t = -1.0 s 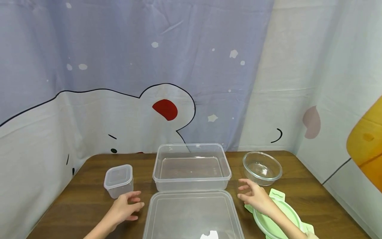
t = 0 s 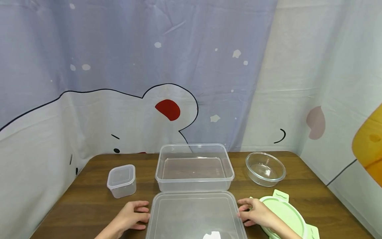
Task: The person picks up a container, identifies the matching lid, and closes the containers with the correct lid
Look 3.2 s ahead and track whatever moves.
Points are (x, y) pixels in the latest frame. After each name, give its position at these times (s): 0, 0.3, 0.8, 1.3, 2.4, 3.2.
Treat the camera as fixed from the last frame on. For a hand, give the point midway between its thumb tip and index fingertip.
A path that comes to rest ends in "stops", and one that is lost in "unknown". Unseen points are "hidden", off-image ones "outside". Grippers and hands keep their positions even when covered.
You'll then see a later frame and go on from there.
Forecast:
large clear rectangular plastic lid: (196, 219) (197, 219) (196, 219) (197, 219) (200, 214) (203, 194)
left hand: (150, 207) (151, 209) (152, 210) (152, 212) (151, 207) (154, 182)
right hand: (237, 207) (238, 207) (237, 209) (238, 209) (243, 202) (249, 175)

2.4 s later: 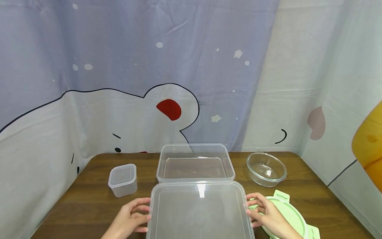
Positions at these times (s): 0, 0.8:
large clear rectangular plastic lid: (201, 214) (203, 194)
left hand: (152, 206) (155, 182)
right hand: (244, 202) (250, 175)

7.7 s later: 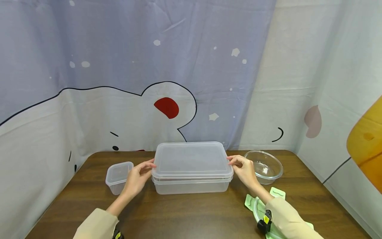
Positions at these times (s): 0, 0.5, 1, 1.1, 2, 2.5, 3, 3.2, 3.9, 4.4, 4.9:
large clear rectangular plastic lid: (192, 158) (192, 159) (192, 160) (192, 160) (192, 163) (193, 166) (193, 167) stops
large clear rectangular plastic container: (192, 173) (192, 173) (192, 173) (192, 173) (192, 175) (193, 179) stops

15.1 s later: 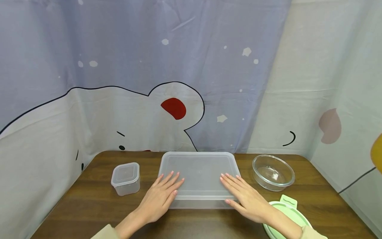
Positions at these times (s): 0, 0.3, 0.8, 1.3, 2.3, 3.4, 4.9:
large clear rectangular plastic lid: (199, 173) (199, 173) (199, 173) (199, 174) (199, 174) (193, 172) (183, 171)
large clear rectangular plastic container: (199, 185) (199, 185) (199, 185) (199, 185) (199, 186) (193, 184) (183, 182)
left hand: (181, 184) (181, 184) (181, 185) (181, 185) (163, 176) (153, 174) (145, 174)

